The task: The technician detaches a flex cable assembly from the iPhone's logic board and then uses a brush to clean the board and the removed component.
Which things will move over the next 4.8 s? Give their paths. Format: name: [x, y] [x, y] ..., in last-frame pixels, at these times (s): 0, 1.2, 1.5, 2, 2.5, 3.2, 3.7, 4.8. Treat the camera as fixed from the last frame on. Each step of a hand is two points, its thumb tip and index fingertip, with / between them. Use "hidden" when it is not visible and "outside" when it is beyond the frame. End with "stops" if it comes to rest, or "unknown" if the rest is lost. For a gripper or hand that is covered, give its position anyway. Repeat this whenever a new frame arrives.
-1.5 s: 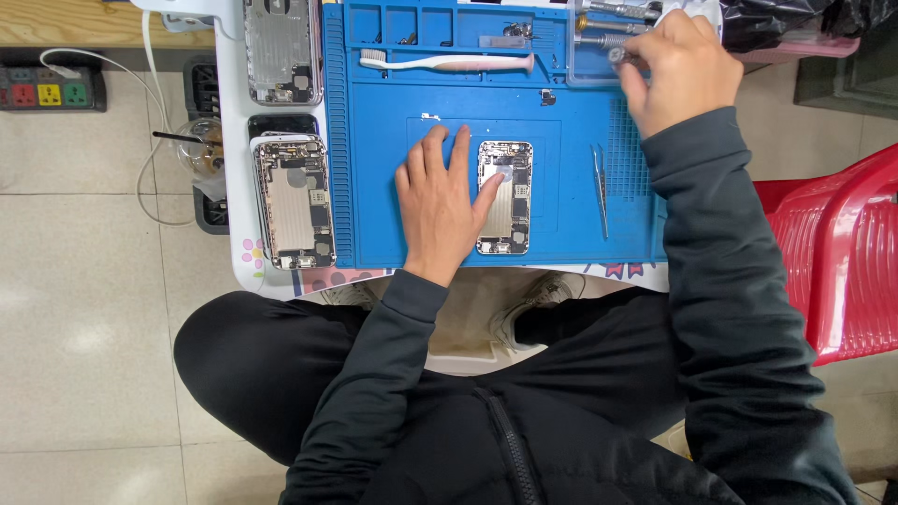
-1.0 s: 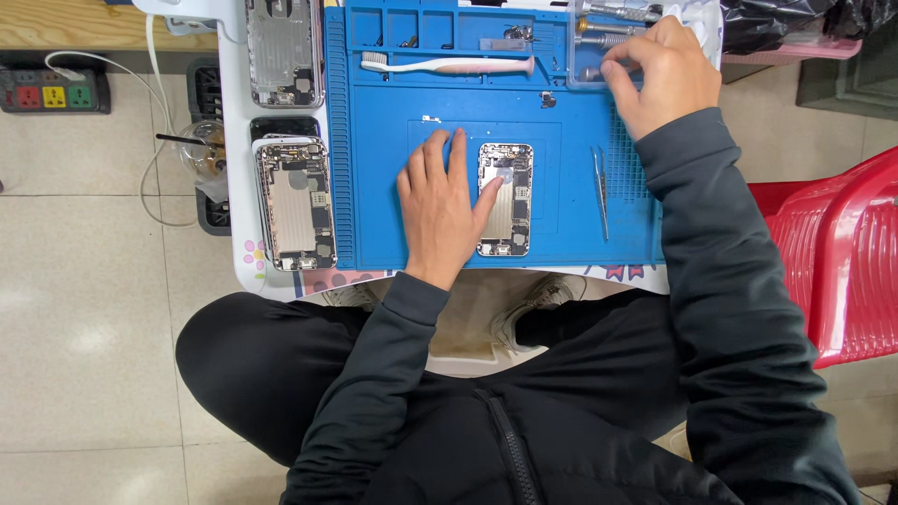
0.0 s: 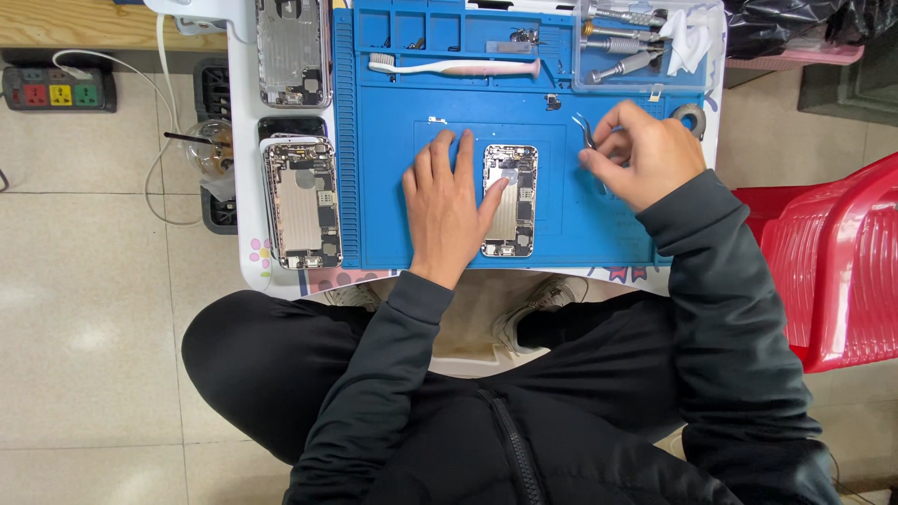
curved metal tweezers: [595, 151] [513, 129] [513, 134] stops
left hand: [506, 180]/[469, 139] [514, 215]/[478, 162] stops
right hand: [591, 155]/[601, 142] [494, 123]/[497, 128] [497, 124]/[499, 131] [493, 127]/[494, 136] [496, 125]/[499, 134] [498, 123]/[499, 132] [493, 127]/[496, 136] [492, 128]/[496, 136]

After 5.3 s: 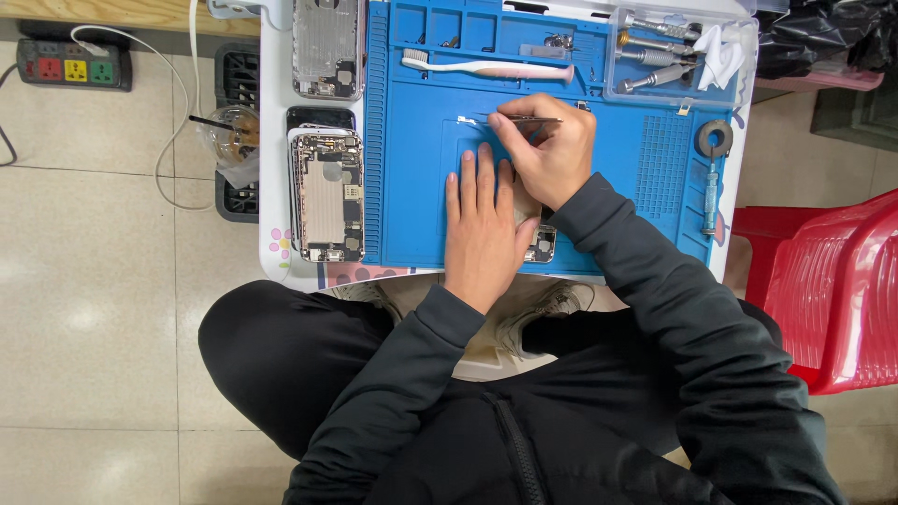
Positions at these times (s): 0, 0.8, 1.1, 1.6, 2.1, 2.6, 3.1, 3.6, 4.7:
curved metal tweezers: [516, 119] [507, 121] [511, 117] [527, 125] [528, 128] [530, 124] [536, 119] [541, 112] [537, 124]
small silver metal bracket: [466, 121] [466, 121] [470, 119] [491, 122] stops
right hand: [496, 113]/[502, 106] [491, 115]/[493, 113] [496, 113]/[495, 110] [513, 118]/[519, 121] [515, 120]/[518, 118] [516, 112]/[515, 114] [514, 113]/[517, 117] [519, 108]/[521, 112] [508, 120]/[512, 119]

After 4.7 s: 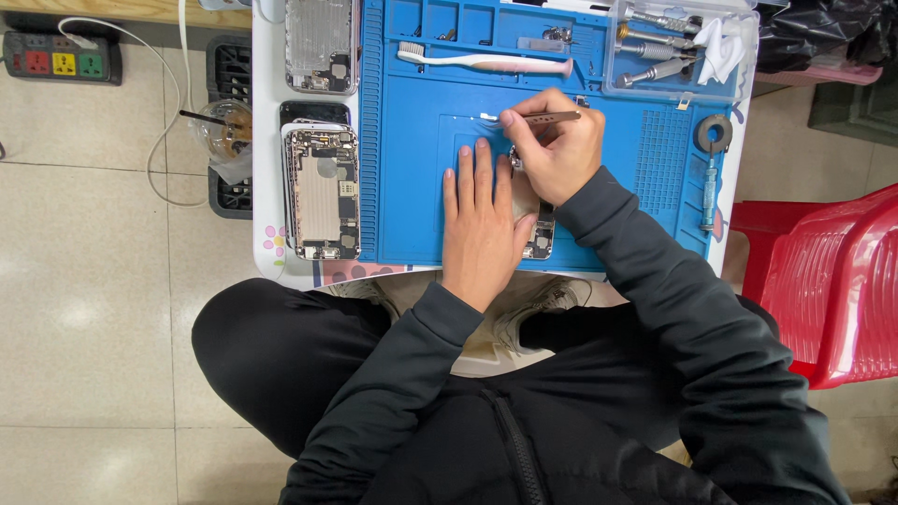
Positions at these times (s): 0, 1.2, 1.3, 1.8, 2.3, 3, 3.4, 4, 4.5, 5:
curved metal tweezers: [535, 119] [529, 128] [542, 133] [540, 132] [540, 134] [538, 132] [538, 131] [505, 121] [496, 127] [497, 129]
right hand: [506, 115]/[510, 114] [508, 117]/[512, 121] [523, 120]/[523, 125] [520, 119]/[521, 123] [522, 121]/[525, 126] [519, 119]/[522, 126] [517, 118]/[522, 126] [489, 122]/[488, 108] [488, 130]/[484, 115] [487, 128]/[482, 116]

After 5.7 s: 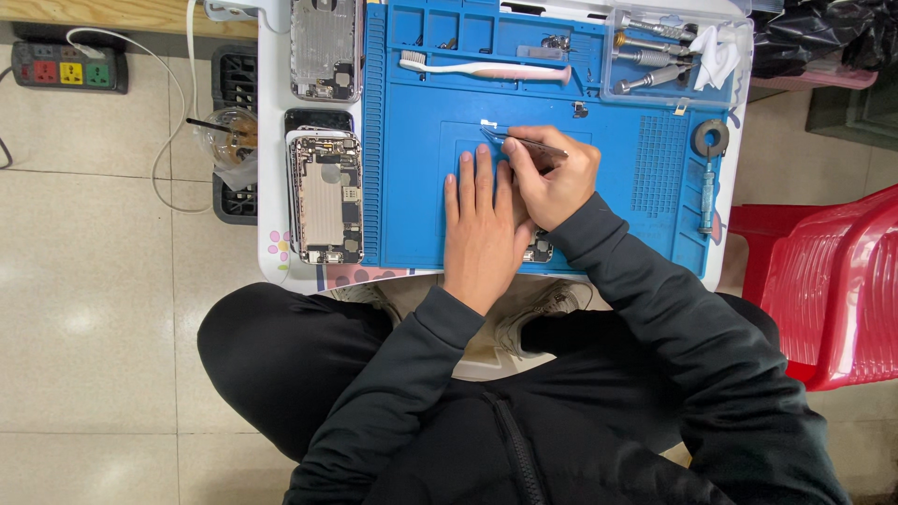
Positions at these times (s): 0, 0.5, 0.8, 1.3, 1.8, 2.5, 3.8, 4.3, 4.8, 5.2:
curved metal tweezers: [523, 143] [522, 143] [522, 140] [523, 144] [523, 143] [536, 152] [579, 118] [518, 102] [502, 101] [505, 106]
right hand: [516, 138]/[510, 132] [512, 137]/[509, 128] [512, 136]/[509, 129] [513, 142]/[509, 135] [512, 140]/[509, 133] [524, 146]/[525, 142] [560, 107]/[559, 104] [501, 101]/[499, 92] [489, 98]/[485, 95] [492, 104]/[488, 98]

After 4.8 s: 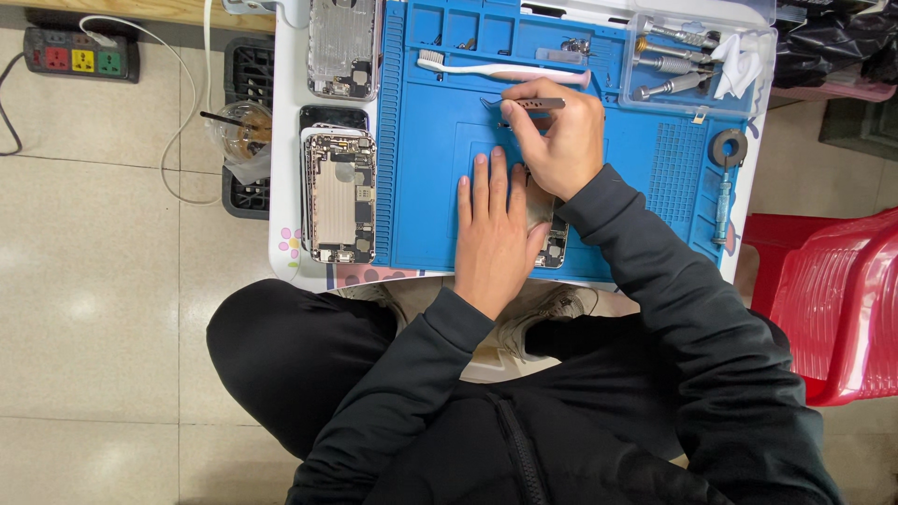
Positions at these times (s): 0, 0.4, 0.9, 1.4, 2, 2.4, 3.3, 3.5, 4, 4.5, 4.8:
curved metal tweezers: [521, 104] [523, 109] [533, 111] [532, 111] [561, 140] [550, 156] stops
right hand: [508, 101]/[503, 97] [510, 106]/[506, 100] [518, 108]/[515, 105] [517, 109]/[516, 106] [542, 135]/[540, 130] [536, 149]/[531, 144] stops

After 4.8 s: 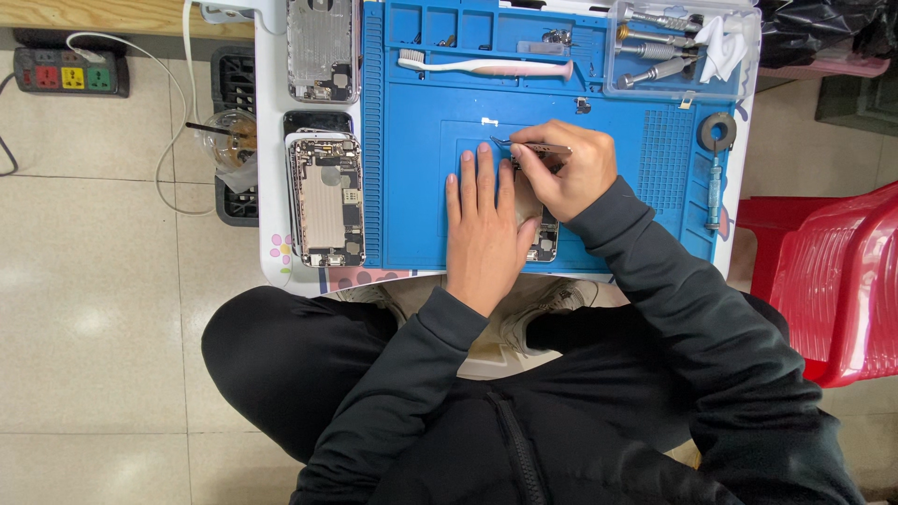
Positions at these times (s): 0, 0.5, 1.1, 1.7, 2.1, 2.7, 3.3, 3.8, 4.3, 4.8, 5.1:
curved metal tweezers: [532, 147] [547, 110] [522, 101] [517, 108] [516, 108] [540, 103] [585, 131] [569, 139] [567, 141] stops
right hand: [518, 142]/[510, 136] [528, 109]/[524, 99] [506, 101]/[503, 96] [502, 106]/[499, 103] [502, 107]/[499, 104] [520, 104]/[518, 93] [570, 130]/[564, 127] [558, 137]/[552, 131] [554, 138]/[550, 132] [550, 138]/[547, 133] [549, 136]/[543, 131]

